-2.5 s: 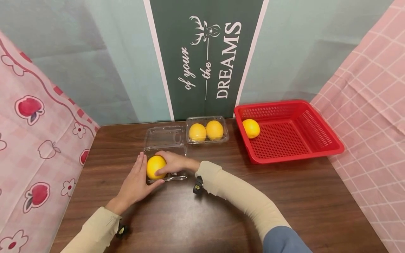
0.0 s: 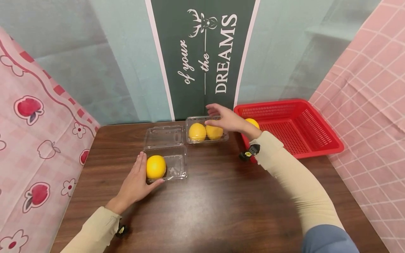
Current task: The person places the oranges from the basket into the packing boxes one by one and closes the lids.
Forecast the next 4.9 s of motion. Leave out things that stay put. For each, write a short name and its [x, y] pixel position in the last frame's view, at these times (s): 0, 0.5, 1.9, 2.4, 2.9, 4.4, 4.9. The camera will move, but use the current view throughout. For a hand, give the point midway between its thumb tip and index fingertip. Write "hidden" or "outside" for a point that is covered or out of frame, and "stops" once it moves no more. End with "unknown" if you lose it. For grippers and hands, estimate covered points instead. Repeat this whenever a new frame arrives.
right hand: [210, 115] [236, 90] [250, 111] [248, 120] [249, 124] [249, 121] [251, 124]

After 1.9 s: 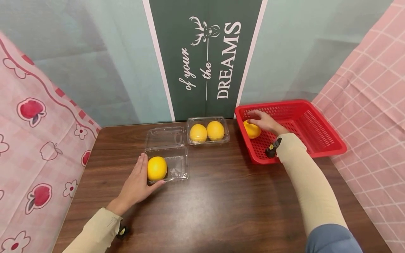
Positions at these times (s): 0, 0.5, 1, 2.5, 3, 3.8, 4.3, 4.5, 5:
orange: [252, 129] [252, 129] [252, 135] [251, 127] [253, 130] [253, 125] [253, 115] stops
right hand: [253, 118] [251, 127] [252, 131] [252, 128] [254, 132] [255, 126] [255, 116] stops

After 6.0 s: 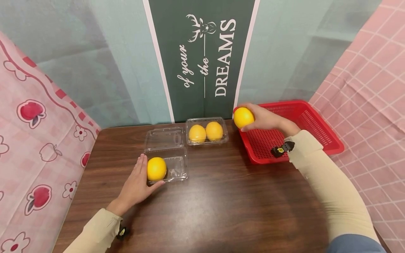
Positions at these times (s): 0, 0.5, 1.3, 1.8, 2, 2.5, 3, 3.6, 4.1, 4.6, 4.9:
orange: [244, 118] [236, 117] [222, 118] [211, 126] [205, 133] [196, 138] [183, 144] [172, 146] [168, 147] [167, 150] [168, 153]
right hand: [244, 120] [237, 120] [223, 124] [212, 132] [207, 138] [197, 143] [184, 149] [173, 151] [169, 152] stops

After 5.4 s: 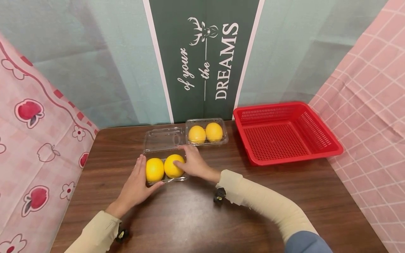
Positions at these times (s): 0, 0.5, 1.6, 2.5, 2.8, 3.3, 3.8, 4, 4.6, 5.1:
clear plastic clamshell box: [165, 155] [165, 155] [161, 157] [159, 153] [157, 154] [156, 157] [156, 160] stops
right hand: [179, 156] [185, 155] [185, 152] [184, 151] [184, 146] [184, 143] [180, 144] [180, 143] [178, 148] [178, 156]

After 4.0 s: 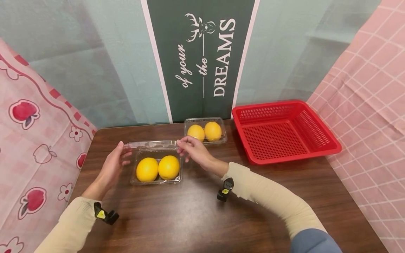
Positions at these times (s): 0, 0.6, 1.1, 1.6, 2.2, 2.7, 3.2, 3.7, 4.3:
left hand: [128, 145] [129, 150] [130, 155] [129, 163] [134, 170] [135, 173] stops
right hand: [180, 145] [178, 150] [178, 158] [181, 163] [182, 172] [181, 180] stops

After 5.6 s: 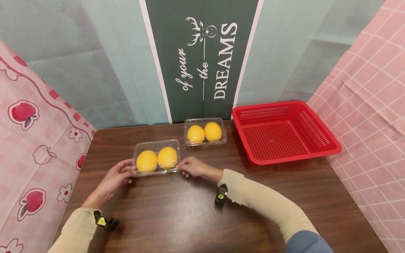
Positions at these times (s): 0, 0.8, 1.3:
orange: [147, 162] [149, 147] [150, 143]
orange: [167, 158] [168, 144] [169, 140]
clear plastic clamshell box: [157, 157] [158, 143] [159, 139]
left hand: [136, 167] [138, 151] [139, 146]
right hand: [182, 173] [180, 158] [181, 154]

